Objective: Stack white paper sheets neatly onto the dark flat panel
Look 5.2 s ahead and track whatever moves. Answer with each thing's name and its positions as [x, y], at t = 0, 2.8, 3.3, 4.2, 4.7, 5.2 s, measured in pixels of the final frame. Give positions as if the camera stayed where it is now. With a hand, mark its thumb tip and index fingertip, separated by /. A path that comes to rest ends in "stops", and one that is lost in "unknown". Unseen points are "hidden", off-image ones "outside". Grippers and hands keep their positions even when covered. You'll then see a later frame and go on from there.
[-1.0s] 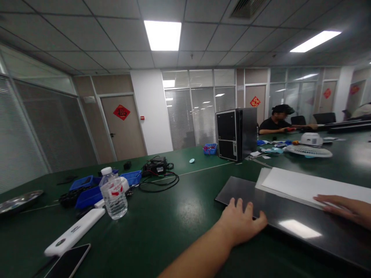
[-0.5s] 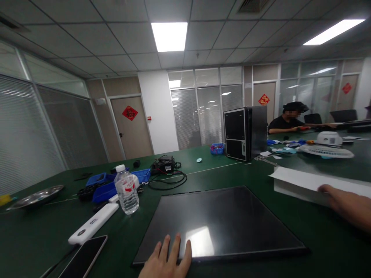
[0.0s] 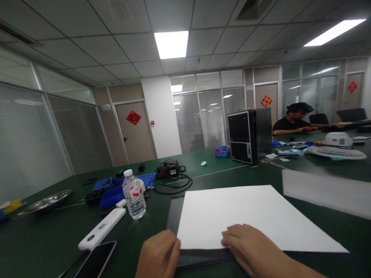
opaque white paper sheet: [243, 216] hidden [215, 224] stops
translucent white sheet: hidden hidden hidden [254, 212] [217, 223] [217, 223]
translucent white sheet: hidden hidden hidden [313, 187] [313, 187] [327, 193]

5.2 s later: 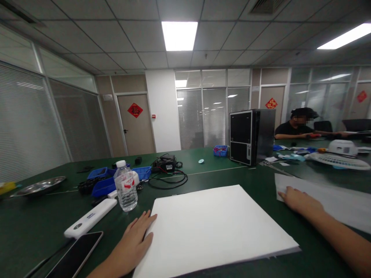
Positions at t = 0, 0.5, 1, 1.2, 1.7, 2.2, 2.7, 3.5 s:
translucent white sheet: [328, 202] [309, 208] [272, 214] [242, 219] [212, 226] [207, 227] [207, 227] hidden
translucent white sheet: hidden [341, 206] [341, 206] [341, 206] [341, 206] [330, 210] [318, 215] [231, 227]
right hand: [281, 190]/[286, 196] [249, 196]/[248, 189] [240, 207]/[238, 205] [232, 218]/[223, 204] [241, 259]/[218, 221] unknown

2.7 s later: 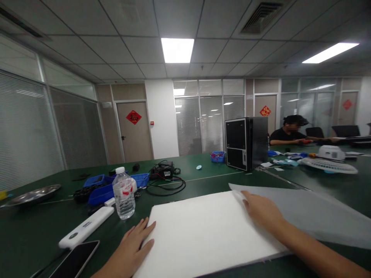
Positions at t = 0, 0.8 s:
translucent white sheet: [301, 213] [224, 226]
right hand: [245, 202]/[241, 195] [226, 217]/[223, 217]

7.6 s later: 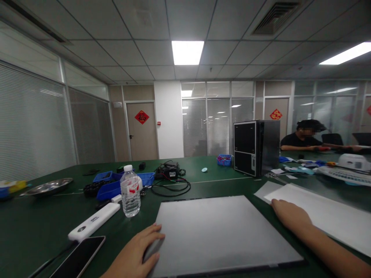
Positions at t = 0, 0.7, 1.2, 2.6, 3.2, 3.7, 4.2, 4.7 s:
translucent white sheet: hidden [326, 214] [326, 214] [321, 218] [279, 232] [243, 229] [216, 233] [214, 233]
translucent white sheet: [303, 218] [270, 227] [228, 227] [214, 233] [214, 233] [214, 233] hidden hidden
left hand: [155, 254]/[163, 236] [160, 251]/[166, 231] [161, 252]/[168, 232] outside/[169, 237] outside/[170, 238] outside/[170, 234] outside/[172, 239] outside/[169, 241]

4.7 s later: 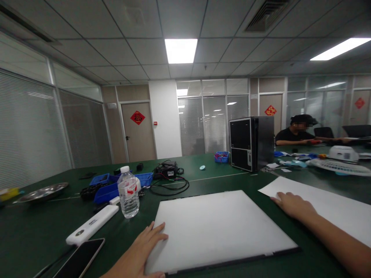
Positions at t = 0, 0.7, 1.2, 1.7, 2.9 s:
opaque white paper sheet: [321, 207] [276, 219] [234, 224] [214, 225] [210, 225]
right hand: [273, 196]/[278, 200] [229, 228]/[227, 227] [230, 219]/[225, 214] [226, 239]/[218, 228] [251, 201]/[248, 192]

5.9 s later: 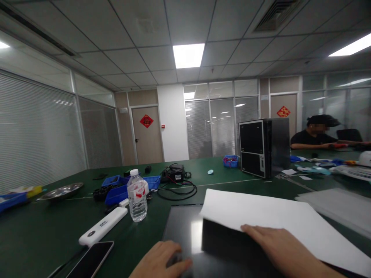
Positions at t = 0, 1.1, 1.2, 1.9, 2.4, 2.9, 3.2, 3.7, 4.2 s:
opaque white paper sheet: [281, 225] [231, 241] [229, 239] [223, 235] stops
translucent white sheet: hidden hidden hidden hidden [305, 223] [258, 224] [232, 230] [221, 234] [220, 234]
left hand: outside/[193, 259] outside/[174, 245] outside/[175, 244] outside/[176, 243] outside/[172, 237] [178, 277]/[168, 235] [176, 277]/[168, 234] [177, 277]/[170, 237] [174, 277]/[166, 242]
right hand: [266, 241]/[241, 228] [271, 215]/[267, 210] [272, 216]/[265, 208] unknown

